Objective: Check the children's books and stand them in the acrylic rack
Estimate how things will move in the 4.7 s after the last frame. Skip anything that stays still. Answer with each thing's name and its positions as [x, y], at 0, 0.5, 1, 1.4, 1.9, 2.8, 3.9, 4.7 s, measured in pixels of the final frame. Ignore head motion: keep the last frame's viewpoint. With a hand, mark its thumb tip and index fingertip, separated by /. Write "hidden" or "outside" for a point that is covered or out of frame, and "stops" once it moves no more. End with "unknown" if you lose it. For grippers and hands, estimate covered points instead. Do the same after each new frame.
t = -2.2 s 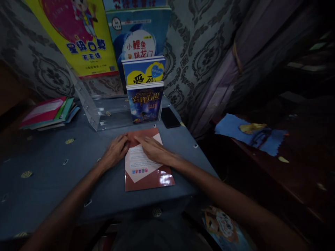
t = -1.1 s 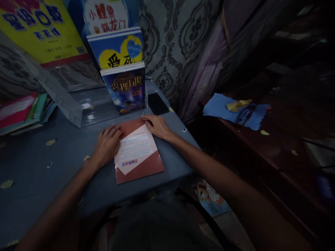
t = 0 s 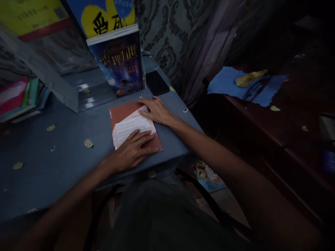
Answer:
orange-bordered picture puzzle book: [134, 127] [134, 127] [134, 127] [134, 127] [134, 127] [134, 127] [134, 160] [117, 94]
left hand: [145, 152]/[158, 151] [107, 168]/[121, 161] [108, 169]/[120, 162] [107, 168]/[120, 162] [111, 135]/[120, 126] [116, 124]/[120, 116] [108, 142]/[120, 134] [93, 106]/[101, 104]
right hand: [140, 111]/[136, 102] [140, 113]/[136, 104] [118, 186]/[112, 160] [152, 168]/[141, 151] [140, 127]/[136, 116] [145, 122]/[138, 115] [161, 157]/[150, 150] [143, 103]/[139, 99]

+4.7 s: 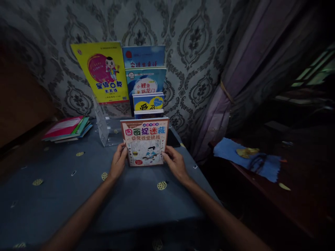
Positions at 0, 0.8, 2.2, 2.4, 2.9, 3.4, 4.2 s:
orange-bordered picture puzzle book: [146, 143] [140, 168] [143, 169] [143, 170] [143, 169] [143, 169] [146, 169]
left hand: [128, 147]/[130, 145] [127, 156]/[129, 155] [129, 160]/[132, 156] [129, 160]/[132, 155] [129, 160]/[132, 155] [129, 160]/[132, 156] [132, 165]/[135, 161]
right hand: [161, 153]/[158, 149] [151, 174]/[154, 175] [151, 195]/[149, 198] [151, 194]/[149, 197] [152, 194]/[149, 198] [157, 202]/[148, 201] [157, 208]/[147, 203]

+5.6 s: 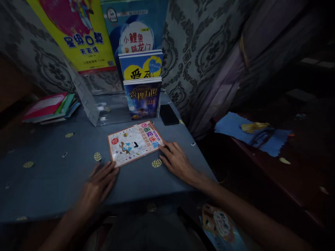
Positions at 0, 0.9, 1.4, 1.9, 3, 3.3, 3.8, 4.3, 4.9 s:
orange-bordered picture puzzle book: [135, 143] [132, 140] [133, 141] [133, 141] [133, 141] [136, 140] [138, 154] [137, 155] [137, 127]
left hand: [112, 179]/[120, 171] [146, 159]/[147, 154] [147, 157]/[147, 153] [146, 157]/[147, 154] [142, 153]/[147, 149] [130, 132]/[132, 127] [132, 138]/[127, 137] [131, 131]/[129, 136] [106, 120]/[114, 125]
right hand: [160, 154]/[156, 146] [158, 162]/[149, 151] [157, 161]/[151, 155] [158, 163]/[152, 158] [160, 166]/[153, 162] [155, 166]/[151, 166] [161, 154]/[158, 157] [161, 145]/[165, 143] [151, 127]/[148, 126]

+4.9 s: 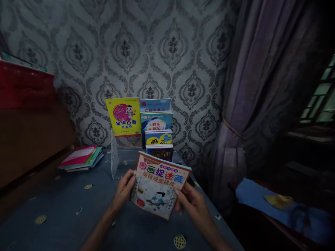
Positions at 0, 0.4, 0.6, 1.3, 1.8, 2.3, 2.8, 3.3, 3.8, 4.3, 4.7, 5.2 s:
orange-bordered picture puzzle book: [159, 186] [149, 188] [149, 188] [146, 180] [138, 175] [125, 156] [120, 126] [124, 126] [126, 124] [126, 132] stops
left hand: [136, 176]/[138, 181] [129, 182]/[134, 182] [130, 184]/[135, 182] [128, 186]/[130, 181] [123, 180]/[123, 180] [110, 159]/[112, 158] [107, 131]/[109, 130] [110, 131]/[112, 127] [112, 130]/[114, 125] [113, 134]/[114, 130] [112, 131]/[113, 131] [113, 131]/[113, 128]
right hand: [172, 188]/[167, 186] [164, 196]/[162, 198] [163, 193]/[161, 194] [158, 183]/[157, 181] [148, 178]/[149, 178] [138, 158]/[137, 157] [134, 127]/[133, 127] [135, 128]/[134, 124] [136, 128]/[135, 122] [137, 130]/[138, 115] [133, 134]/[130, 123] [133, 140]/[128, 134]

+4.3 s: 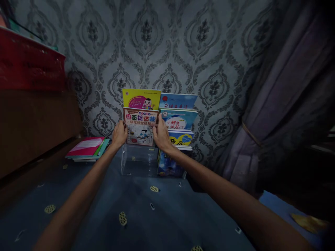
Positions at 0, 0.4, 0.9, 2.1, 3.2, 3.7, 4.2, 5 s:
left hand: [126, 128]/[127, 124] [125, 124]/[126, 125] [126, 125]/[125, 121] [119, 108]/[123, 110] [109, 108]/[117, 113] [127, 120]/[127, 124] unknown
right hand: [154, 126]/[157, 111] [149, 130]/[146, 118] [147, 137]/[141, 130] [148, 139]/[140, 134] [146, 141]/[139, 134] [148, 133]/[142, 124] [151, 129]/[145, 121] [149, 136]/[144, 129]

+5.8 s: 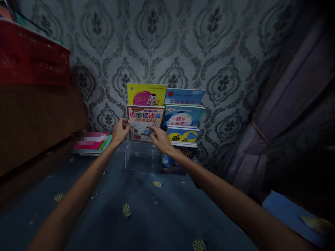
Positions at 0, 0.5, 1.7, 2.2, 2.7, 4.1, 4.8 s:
pink booklet: [91, 141] [91, 141] [91, 141] [91, 141] [89, 143] [94, 196] [166, 208]
left hand: [129, 125]/[129, 124] [130, 121]/[129, 124] [129, 124]/[129, 126] [128, 130]/[129, 127] [104, 148]/[96, 144] [61, 248]/[86, 222] [129, 226]/[146, 221]
right hand: [152, 134]/[146, 128] [154, 130]/[149, 123] [161, 124]/[153, 117] [161, 131]/[154, 125] [165, 189]/[156, 187] [165, 213]/[154, 213] [156, 221]/[146, 207]

